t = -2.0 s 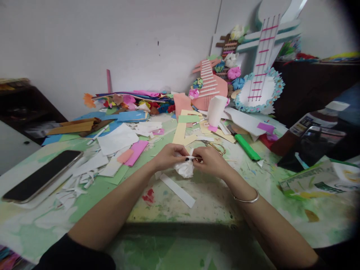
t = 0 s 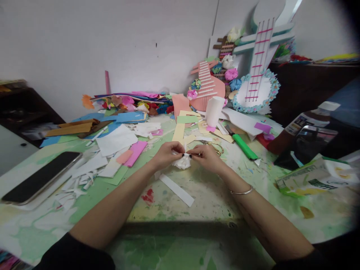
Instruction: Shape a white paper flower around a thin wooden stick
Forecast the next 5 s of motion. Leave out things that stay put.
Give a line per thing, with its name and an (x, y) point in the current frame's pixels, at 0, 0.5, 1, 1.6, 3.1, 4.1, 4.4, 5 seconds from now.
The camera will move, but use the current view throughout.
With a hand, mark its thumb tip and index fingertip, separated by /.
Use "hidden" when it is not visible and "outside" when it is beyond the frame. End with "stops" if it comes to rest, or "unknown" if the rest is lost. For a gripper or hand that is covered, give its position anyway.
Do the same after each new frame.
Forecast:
left hand: (183, 155)/(184, 154) (183, 156)/(184, 154) (182, 144)/(182, 145) (182, 153)/(183, 150) (183, 159)/(184, 156) (187, 157)/(187, 145) stops

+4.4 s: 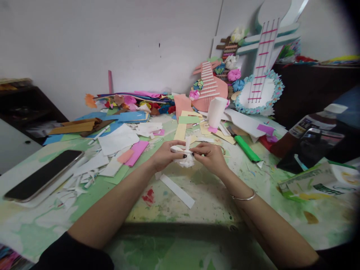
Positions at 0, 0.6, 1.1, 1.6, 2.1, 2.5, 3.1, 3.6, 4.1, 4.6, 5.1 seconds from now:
white paper flower: (186, 157) (185, 157) (185, 157) (186, 158) (185, 157) (184, 153) (187, 159) (190, 170) (190, 167) (186, 166) (185, 167)
thin wooden stick: (192, 152) (192, 152) (192, 153) (194, 151) (195, 149) (197, 148) (201, 141) (193, 147) (193, 146) (191, 147) (190, 148)
left hand: (188, 156)/(187, 144) (188, 159)/(187, 145) (187, 157)/(187, 145) (189, 153)/(186, 144) (188, 152)/(186, 144) (184, 152)/(183, 141) (184, 159)/(186, 148) (187, 164)/(193, 158) (190, 154)/(188, 153) (188, 157)/(191, 153) (188, 149)/(189, 154)
right hand: (195, 153)/(188, 152) (195, 153)/(188, 152) (194, 153)/(187, 152) (196, 151)/(188, 149) (195, 151)/(187, 149) (201, 149)/(193, 138) (202, 145)/(197, 137) (193, 155)/(194, 155) (192, 152)/(194, 154) (198, 151)/(189, 146) (195, 151)/(187, 147)

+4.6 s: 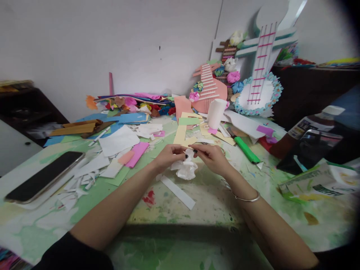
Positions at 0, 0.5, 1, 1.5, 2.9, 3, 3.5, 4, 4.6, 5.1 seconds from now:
thin wooden stick: (191, 148) (190, 149) (189, 151) (188, 151) (192, 153) (192, 153) (194, 152) (194, 152) (196, 152) (195, 155)
left hand: (188, 158)/(191, 154) (189, 150)/(189, 155) (190, 151)/(190, 153) (191, 153)/(190, 151) (191, 155)/(191, 152) (191, 155)/(191, 152) (189, 152)/(188, 150) stops
right hand: (198, 152)/(189, 147) (196, 152)/(187, 148) (193, 153)/(187, 150) (196, 152)/(189, 151) (192, 154)/(190, 155) (192, 153)/(190, 153) (194, 152)/(193, 153) (195, 153)/(187, 153) (195, 153)/(189, 152) (197, 156)/(187, 154)

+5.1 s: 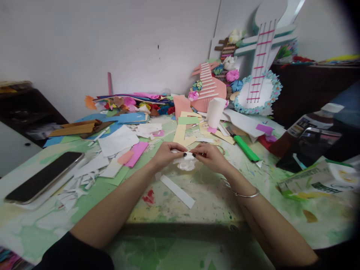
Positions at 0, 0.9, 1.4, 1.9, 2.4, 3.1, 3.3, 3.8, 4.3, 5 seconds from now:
white paper flower: (187, 162) (187, 155) (188, 155) (186, 155) (187, 158) (185, 164) (185, 164) (185, 164) (185, 147) (183, 149)
left hand: (187, 154)/(187, 152) (187, 158)/(187, 145) (186, 157)/(187, 147) (185, 158)/(186, 150) (188, 161)/(188, 153) (183, 168)/(183, 157) (183, 168)/(183, 157) (183, 168)/(181, 154) (183, 150)/(183, 145) (185, 152)/(185, 146)
right hand: (197, 155)/(186, 154) (196, 151)/(189, 148) (196, 151)/(189, 149) (195, 152)/(187, 149) (195, 154)/(189, 151) (194, 160)/(187, 157) (195, 161)/(187, 157) (195, 161)/(188, 159) (196, 145)/(188, 141) (193, 147)/(187, 143)

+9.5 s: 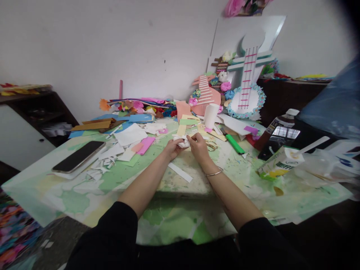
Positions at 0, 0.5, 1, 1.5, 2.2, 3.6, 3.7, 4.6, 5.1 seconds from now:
white paper flower: (183, 142) (183, 142) (183, 142) (176, 137) (183, 143) (182, 148) stops
thin wooden stick: hidden hidden hidden (190, 139) (201, 132) (191, 139) (191, 137) (193, 135) (191, 134)
left hand: (184, 141)/(184, 138) (184, 141)/(184, 138) (184, 141)/(185, 138) (179, 137)/(176, 135) (182, 143)/(184, 141) (184, 141)/(182, 139) stops
right hand: (189, 139)/(186, 138) (189, 138)/(186, 139) (189, 139)/(186, 138) (197, 140)/(191, 136) (199, 134)/(197, 137) (185, 143)/(188, 139) (186, 142)/(188, 138) (185, 140)/(190, 140) (193, 136)/(188, 137)

